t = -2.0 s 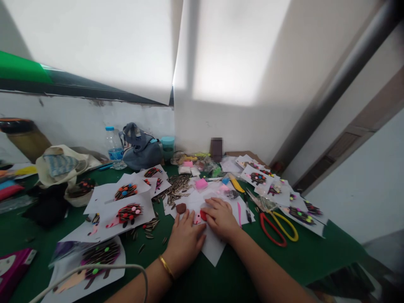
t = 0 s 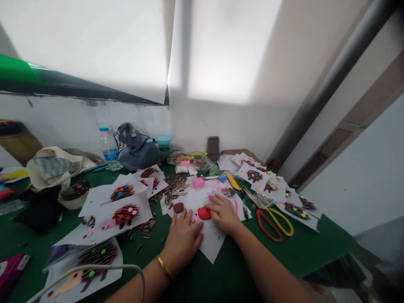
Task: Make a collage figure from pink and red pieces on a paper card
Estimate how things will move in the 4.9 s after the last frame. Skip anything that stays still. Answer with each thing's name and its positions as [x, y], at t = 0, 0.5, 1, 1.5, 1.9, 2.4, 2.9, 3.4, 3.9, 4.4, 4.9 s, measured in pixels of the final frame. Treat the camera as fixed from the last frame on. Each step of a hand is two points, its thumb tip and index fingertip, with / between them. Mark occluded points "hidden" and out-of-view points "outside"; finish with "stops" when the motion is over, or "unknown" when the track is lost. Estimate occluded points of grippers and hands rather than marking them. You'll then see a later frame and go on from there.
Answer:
right hand: [214, 212]/[205, 206] [218, 215]/[210, 209] [218, 221]/[209, 214] [218, 226]/[210, 217] [217, 226]/[209, 218] [213, 229]/[203, 218] [211, 229]/[200, 218] [209, 227]/[199, 218] [208, 227]/[199, 217] [206, 222]/[198, 213] [206, 217]/[199, 210]

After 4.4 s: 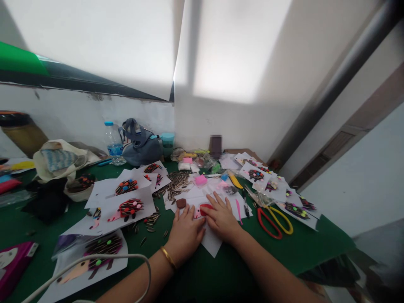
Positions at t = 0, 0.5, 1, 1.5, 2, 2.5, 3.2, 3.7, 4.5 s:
right hand: [207, 217]/[200, 209] [208, 213]/[201, 206] [214, 213]/[206, 205] [208, 218]/[203, 206] [210, 213]/[205, 203] [205, 214]/[200, 205] [211, 219]/[202, 210] [208, 221]/[201, 212] [210, 227]/[210, 205]

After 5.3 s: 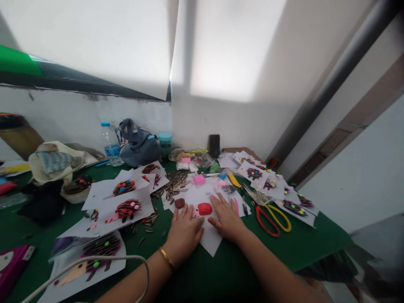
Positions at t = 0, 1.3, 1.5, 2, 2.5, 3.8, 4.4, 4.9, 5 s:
left hand: [201, 230]/[204, 220] [200, 227]/[204, 212] [194, 209]/[183, 190] [209, 234]/[214, 222] [221, 255]/[219, 228] stops

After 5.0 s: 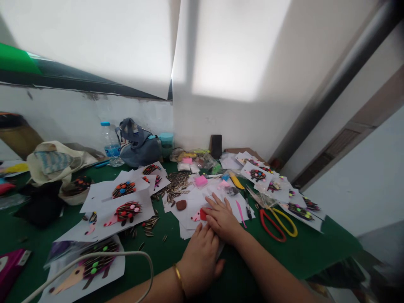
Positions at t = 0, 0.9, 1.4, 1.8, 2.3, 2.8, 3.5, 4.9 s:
right hand: [208, 216]/[202, 210] [207, 215]/[200, 212] [211, 210]/[203, 210] [208, 217]/[200, 215] [212, 216]/[205, 216] [214, 219]/[206, 213] [212, 232]/[206, 213] [209, 229]/[202, 208]

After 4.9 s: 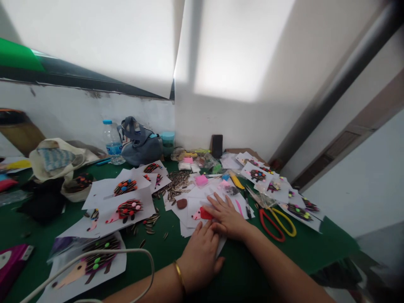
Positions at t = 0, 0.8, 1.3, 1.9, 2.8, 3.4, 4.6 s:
right hand: [210, 228]/[203, 207] [209, 220]/[204, 202] [209, 219]/[204, 201] [211, 221]/[206, 203] [211, 223]/[206, 204] [214, 211]/[208, 202] [211, 220]/[210, 199]

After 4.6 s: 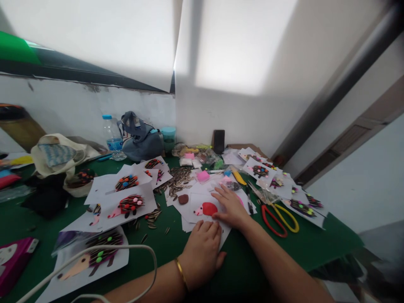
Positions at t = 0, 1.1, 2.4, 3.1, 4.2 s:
right hand: [213, 216]/[211, 195] [211, 212]/[212, 191] [210, 212]/[210, 193] [209, 206]/[210, 190] [216, 208]/[218, 190]

